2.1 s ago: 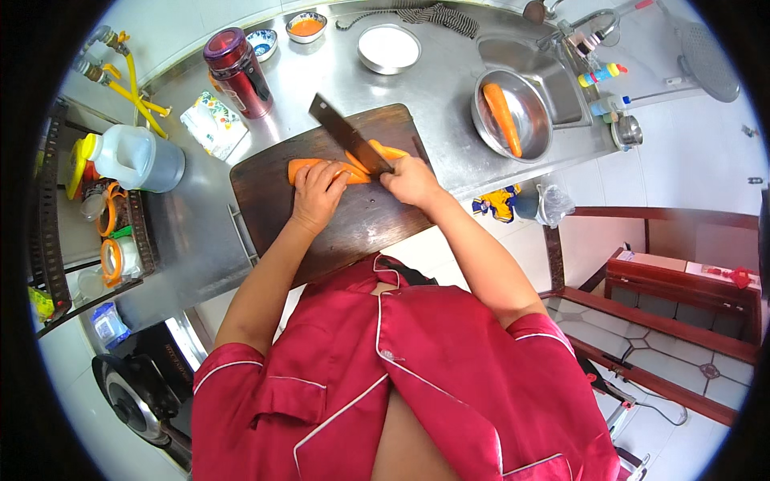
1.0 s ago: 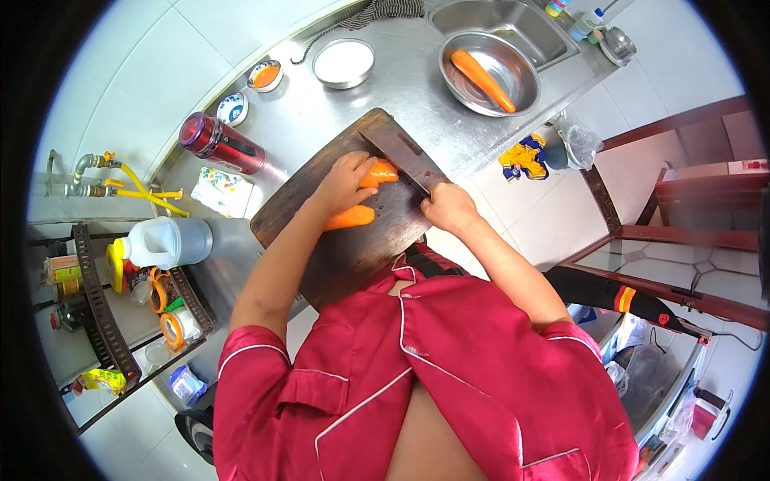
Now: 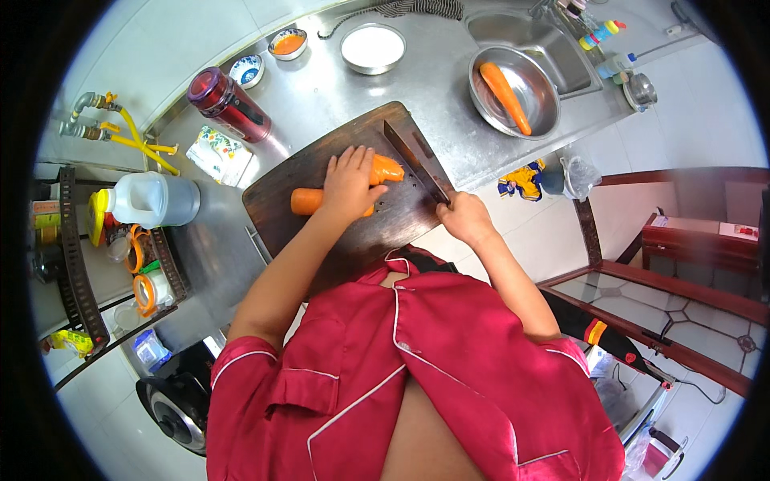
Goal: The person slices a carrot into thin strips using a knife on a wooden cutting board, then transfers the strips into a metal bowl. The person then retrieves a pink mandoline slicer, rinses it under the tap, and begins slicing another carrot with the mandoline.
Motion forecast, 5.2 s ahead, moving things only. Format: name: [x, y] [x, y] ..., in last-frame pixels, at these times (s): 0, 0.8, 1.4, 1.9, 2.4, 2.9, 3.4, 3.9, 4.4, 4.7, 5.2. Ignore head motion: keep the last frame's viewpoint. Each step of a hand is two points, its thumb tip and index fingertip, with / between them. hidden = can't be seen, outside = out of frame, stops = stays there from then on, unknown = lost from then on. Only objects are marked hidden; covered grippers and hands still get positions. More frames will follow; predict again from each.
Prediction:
kitchen cleaver: [417, 162] [410, 165] [384, 168] [387, 167] [380, 161] [382, 169] [383, 165] [380, 166] [381, 169] [373, 165] [379, 168]
left hand: [381, 186]/[369, 148] [365, 182]/[362, 152] [374, 186]/[377, 170] [376, 188]/[377, 169] unknown
right hand: [441, 208]/[446, 206] [439, 211]/[442, 209] [433, 199]/[433, 196] [435, 195]/[437, 193] [424, 189]/[424, 185] [435, 197]/[435, 195] [430, 191]/[432, 194] [429, 196]/[428, 192] [434, 199]/[434, 200] [426, 195]/[425, 195] [428, 200]/[431, 200]

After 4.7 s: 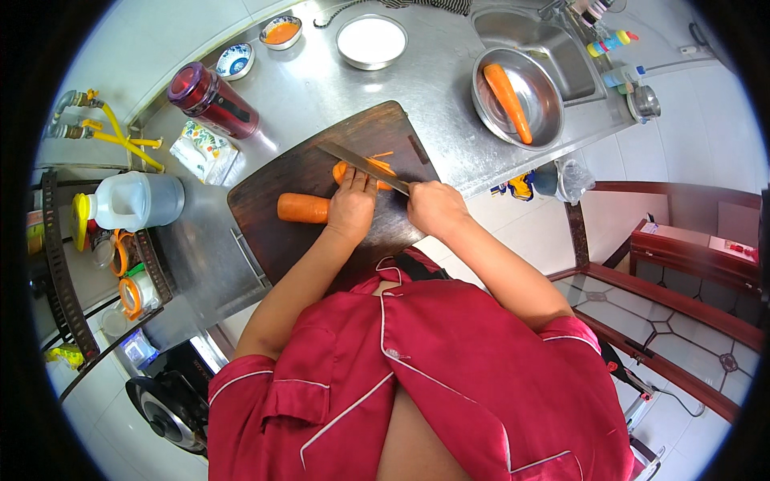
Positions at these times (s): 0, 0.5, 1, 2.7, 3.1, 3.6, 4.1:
kitchen cleaver: [366, 167] [372, 172] [377, 174] [369, 171] [355, 156] [376, 179] [377, 183]
left hand: [367, 192]/[369, 173] [368, 192]/[369, 173] [367, 190]/[369, 171] [367, 192]/[367, 172] [367, 188]/[367, 167] [368, 191]/[367, 175] [366, 198]/[363, 190]
right hand: [419, 202]/[418, 201] [422, 209]/[425, 208] [430, 212]/[430, 213] [423, 210]/[421, 208] [403, 195]/[405, 193] [426, 218]/[429, 218] [434, 222]/[433, 219]

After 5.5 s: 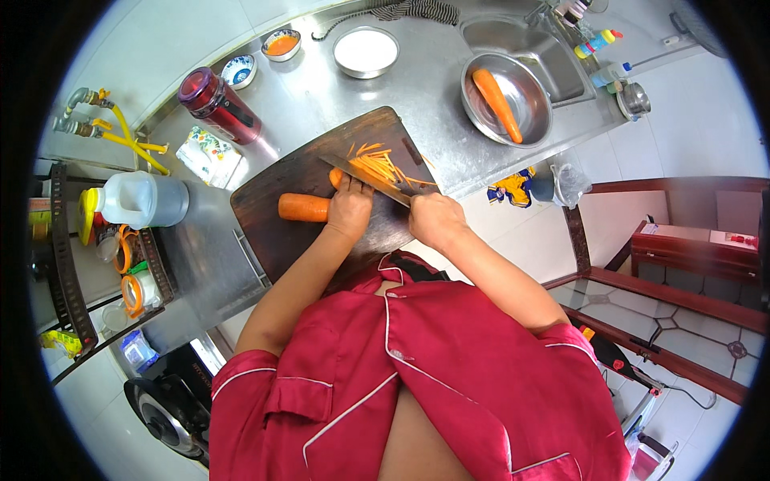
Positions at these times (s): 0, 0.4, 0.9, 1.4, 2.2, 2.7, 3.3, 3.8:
kitchen cleaver: [367, 179] [363, 176] [369, 159] [371, 178] [359, 175] [368, 171] [369, 183] [360, 179]
right hand: [419, 214]/[420, 216] [418, 213]/[416, 211] [410, 200]/[414, 201] [422, 213]/[422, 214] [412, 211]/[411, 210] [412, 204]/[417, 206] [422, 220]/[422, 220] [412, 214]/[411, 214]

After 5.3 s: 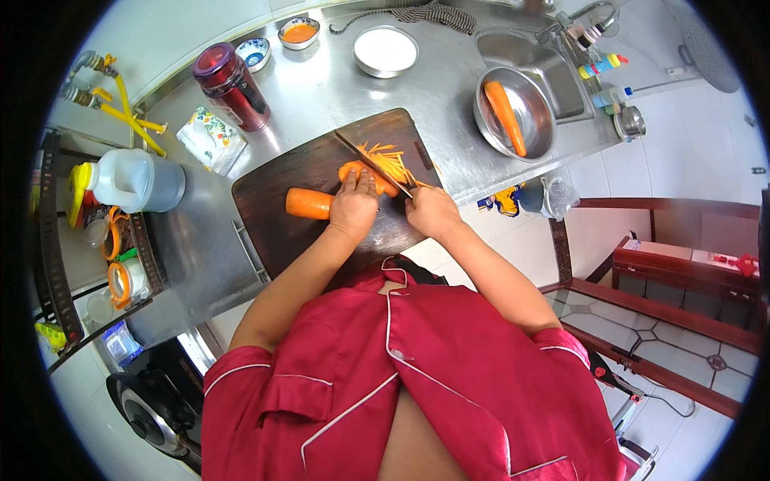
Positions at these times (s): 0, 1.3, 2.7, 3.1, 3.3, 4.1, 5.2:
kitchen cleaver: [374, 165] [374, 177] [378, 181] [371, 179] [363, 167] [373, 178] [369, 171]
right hand: [409, 204]/[416, 207] [418, 216]/[420, 217] [421, 219]/[424, 220] [419, 219]/[418, 216] [406, 204]/[408, 204] [418, 216]/[420, 216] [413, 211]/[416, 212]

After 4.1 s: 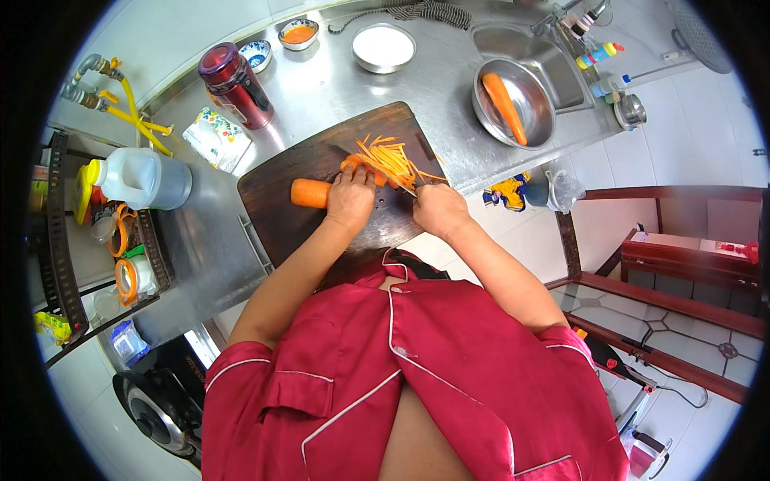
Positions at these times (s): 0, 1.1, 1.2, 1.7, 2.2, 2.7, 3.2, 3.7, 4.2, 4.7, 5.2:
kitchen cleaver: [377, 170] [372, 163] [375, 169] [368, 168] [372, 163] [372, 170] [369, 158] [375, 171] [360, 155] [372, 167] [367, 169]
right hand: [422, 206]/[424, 206] [417, 201]/[420, 202] [419, 203]/[422, 205] [419, 207]/[419, 205] [413, 198]/[421, 203] [421, 207]/[421, 206] [410, 195]/[416, 196] [424, 210]/[425, 208] [404, 193]/[408, 193] [418, 204]/[423, 206] [416, 210]/[415, 206]

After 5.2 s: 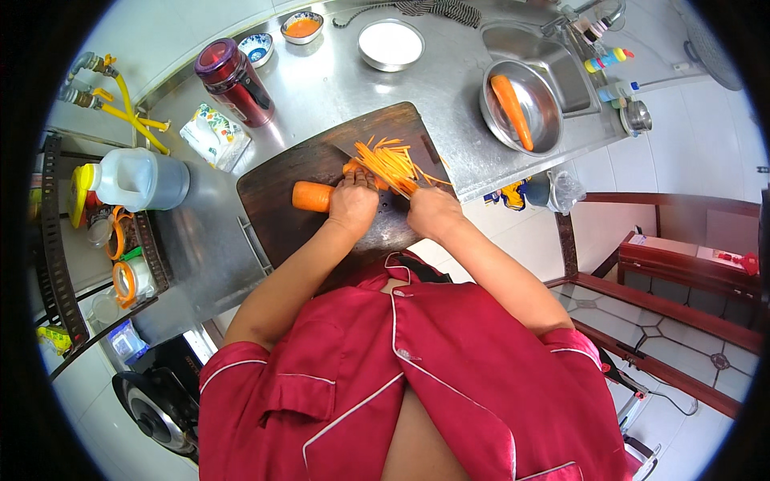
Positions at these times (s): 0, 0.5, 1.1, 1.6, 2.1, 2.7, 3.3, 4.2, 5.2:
kitchen cleaver: [371, 170] [372, 163] [363, 165] [368, 165] [363, 167] [367, 169] [359, 154] [364, 172] [360, 167]
right hand: [420, 213]/[419, 209] [417, 205]/[419, 205] [408, 208]/[409, 205] [414, 207]/[416, 207] [408, 207]/[409, 204] [415, 208]/[417, 207] [401, 195]/[404, 195] [414, 212]/[416, 211] [408, 206]/[408, 203]

